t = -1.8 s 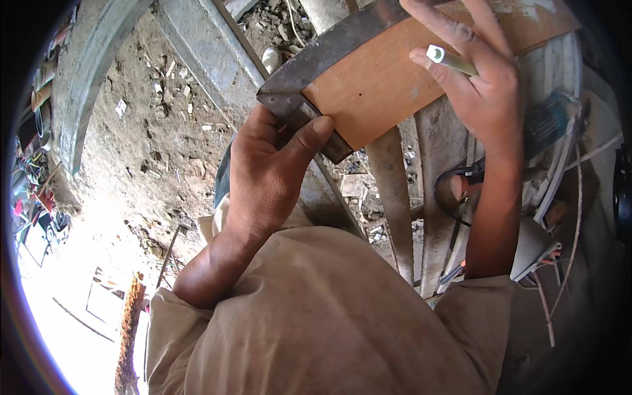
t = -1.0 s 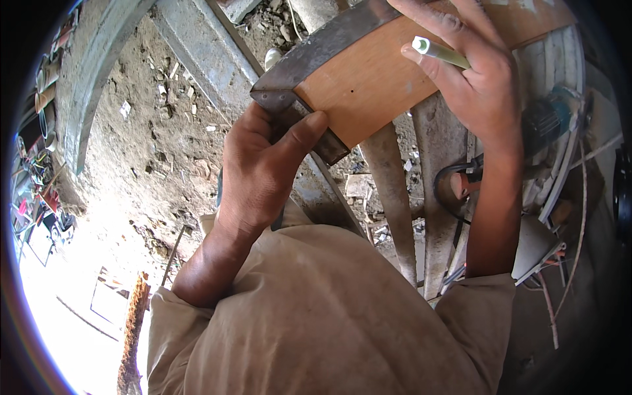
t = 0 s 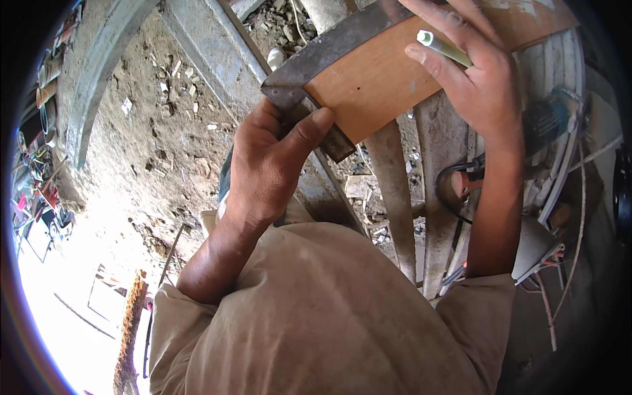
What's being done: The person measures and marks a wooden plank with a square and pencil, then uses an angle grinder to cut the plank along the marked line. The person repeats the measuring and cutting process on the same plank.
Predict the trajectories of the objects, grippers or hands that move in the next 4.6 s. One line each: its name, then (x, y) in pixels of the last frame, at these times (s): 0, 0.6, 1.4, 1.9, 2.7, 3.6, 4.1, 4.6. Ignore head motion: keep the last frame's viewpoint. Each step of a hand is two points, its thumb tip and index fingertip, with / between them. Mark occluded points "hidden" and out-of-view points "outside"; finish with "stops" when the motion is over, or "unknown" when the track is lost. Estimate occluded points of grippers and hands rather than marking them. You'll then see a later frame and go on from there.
long plywood plank with white patch: (430, 49) (432, 48) (456, 27) (456, 31) (465, 30) (471, 30) (464, 31) (469, 20)
metal try square: (318, 56) (318, 54) (336, 38) (331, 43) (336, 43) (351, 38) (355, 32) (354, 33)
light green pen: (444, 48) (444, 45) (465, 79) (441, 82) (399, 94) (463, 86) (408, 83) (408, 80)
left hand: (324, 111)/(321, 90) (321, 109)/(319, 92) (326, 109)/(322, 93) (322, 105)/(324, 92) (328, 110)/(328, 96) (325, 110)/(323, 99) (323, 112)/(321, 96) (326, 17)/outside
right hand: (410, 51)/outside (402, 49)/outside (435, 65)/(406, 72) (386, 86)/(383, 81) (344, 93)/(344, 86) (420, 53)/(422, 35) (399, 60)/(397, 23) (395, 57)/(400, 25)

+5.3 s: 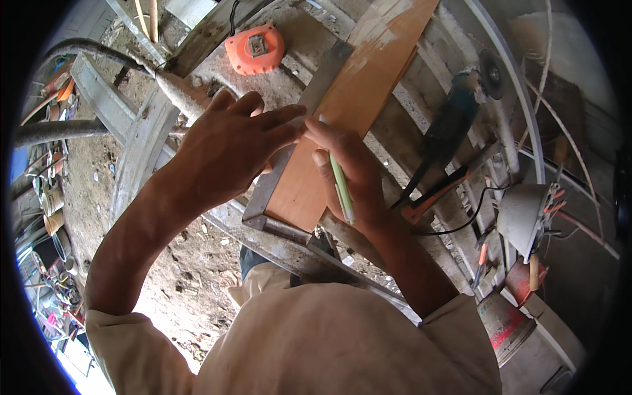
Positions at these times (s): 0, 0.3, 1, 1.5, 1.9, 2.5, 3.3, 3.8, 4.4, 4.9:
long plywood plank with white patch: (363, 71) (363, 71) (363, 71) (363, 71) (363, 71) (363, 71) (363, 71) (373, 46) (342, 36) (351, 67)
metal try square: (288, 148) (288, 149) (278, 172) (278, 169) (281, 166) (285, 163) (257, 123) (456, 218) (446, 231) hidden
light green pen: (339, 178) (362, 169) (392, 56) (364, 92) (318, 186) (378, 67) (286, 253) (437, 287) (468, 247) (458, 272)
left hand: (264, 163)/(299, 130) (269, 148)/(314, 103) (284, 118)/(314, 97) (285, 115)/(322, 78) (284, 120)/(312, 85) (285, 121)/(325, 83) (257, 151)/(249, 140) (362, 216)/(370, 175) (312, 171)/(286, 108) (278, 231)/(279, 224)
right hand: (318, 154)/(309, 125) (334, 140)/(340, 105) (365, 52)/(373, 49) (343, 77)/(350, 72) (299, 166)/(302, 155) (357, 68)/(355, 69) (271, 257)/(283, 231) (425, 266)/(455, 265) (459, 255)/(456, 254) (469, 197)/(479, 189)

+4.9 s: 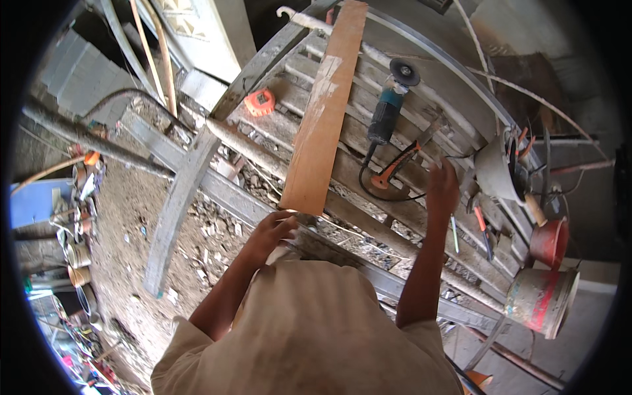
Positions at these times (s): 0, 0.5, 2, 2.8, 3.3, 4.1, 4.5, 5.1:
long plywood plank with white patch: (324, 107) (327, 121) (300, 148) (302, 150) (302, 150) (296, 174) (302, 171) (302, 172)
metal try square: hidden hidden (482, 219) (339, 150) (303, 172) (291, 191) (282, 189) (281, 191)
light green pen: (455, 234) hidden hidden (377, 198) (363, 225) (352, 231) (343, 228) (342, 235)
left hand: (291, 216)/(293, 218) (270, 217)/(279, 215) (269, 226)/(254, 181) (333, 243)/(333, 217) (270, 199)/(257, 173) (250, 210)/(261, 199) (275, 204)/(282, 206) (293, 202)/(291, 204)
right hand: (432, 164)/(443, 159) (388, 103)/(400, 113) (467, 238)/(471, 242) (348, 190)/(349, 183) (332, 207)/(331, 212) (319, 220)/(322, 227) (312, 216)/(319, 221) (313, 216)/(317, 226)

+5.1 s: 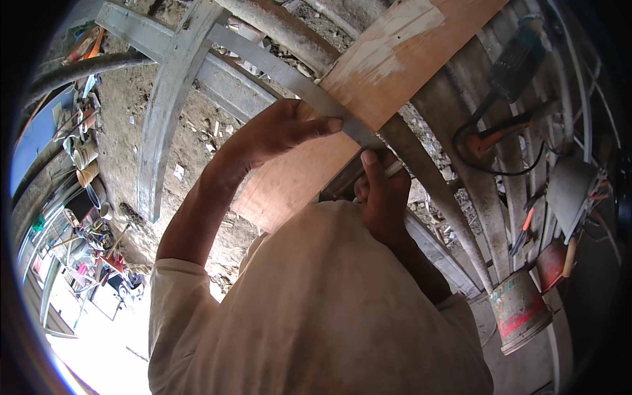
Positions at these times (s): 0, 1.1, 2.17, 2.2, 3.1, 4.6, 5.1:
long plywood plank with white patch: (367, 84) (368, 84) (368, 84) (368, 84) (368, 84) (403, 26) (402, 15)
metal try square: (324, 104) (320, 95) (323, 91) (323, 90) (326, 90) (506, 201) (518, 195)
light green pen: (391, 171) (385, 172) (433, 153) (425, 133) (385, 95) (489, 237) (513, 200)
left hand: (341, 130)/(334, 120) (338, 115)/(338, 114) (340, 115)/(336, 114) (341, 116)/(338, 113) (345, 118)/(341, 113) (351, 64)/(343, 26) (275, 82)/(264, 46)
right hand: (365, 152)/(368, 168) (355, 163)/(359, 171) (457, 148)/(425, 141) (463, 131)/(425, 123) (368, 88)/(367, 86) (483, 228)/(482, 227) (502, 219)/(514, 209)

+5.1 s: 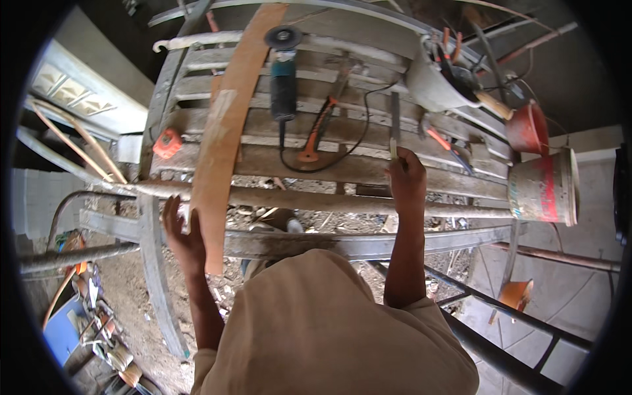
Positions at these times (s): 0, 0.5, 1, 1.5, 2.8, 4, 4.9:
long plywood plank with white patch: (225, 123) (225, 123) (225, 123) (225, 123) (225, 123) (236, 178) (237, 180)
metal try square: (395, 143) (399, 162) hidden hidden hidden hidden hidden
light green pen: (394, 150) (422, 177) stops
teal and black angle grinder: (283, 79) (283, 79) (293, 74) (270, 93) (295, 116) (262, 172) (271, 175)
left hand: (194, 213)/(178, 199) (163, 227)/(152, 217) (282, 196)/(277, 175) (334, 138)/(307, 128) (294, 161)/(257, 135) (257, 216)/(209, 200) (256, 215)/(209, 199)
right hand: (402, 169)/(401, 154) (425, 156)/(429, 148) (291, 76)/(313, 74) (339, 64)/(314, 67) (302, 102)/(305, 104) (307, 168)/(299, 158) (314, 171)/(306, 159)

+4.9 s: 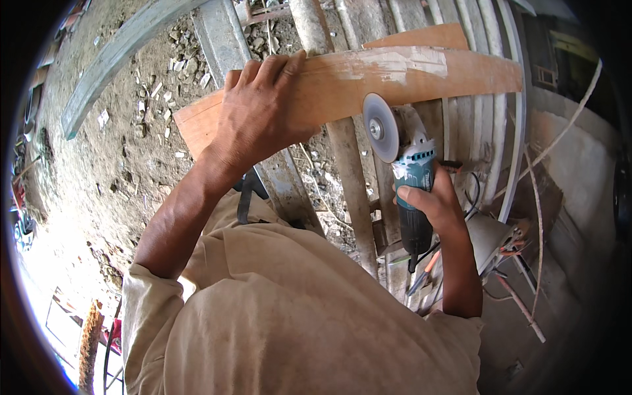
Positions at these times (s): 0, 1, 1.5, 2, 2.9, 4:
teal and black angle grinder: (413, 170) (413, 168) (413, 162) (413, 154) (412, 141) (412, 137)
right hand: (404, 192)/(401, 163) (405, 188)/(403, 162) (404, 182)/(403, 157) (401, 174)/(402, 150) (400, 157)/(400, 136) (401, 152)/(402, 131)

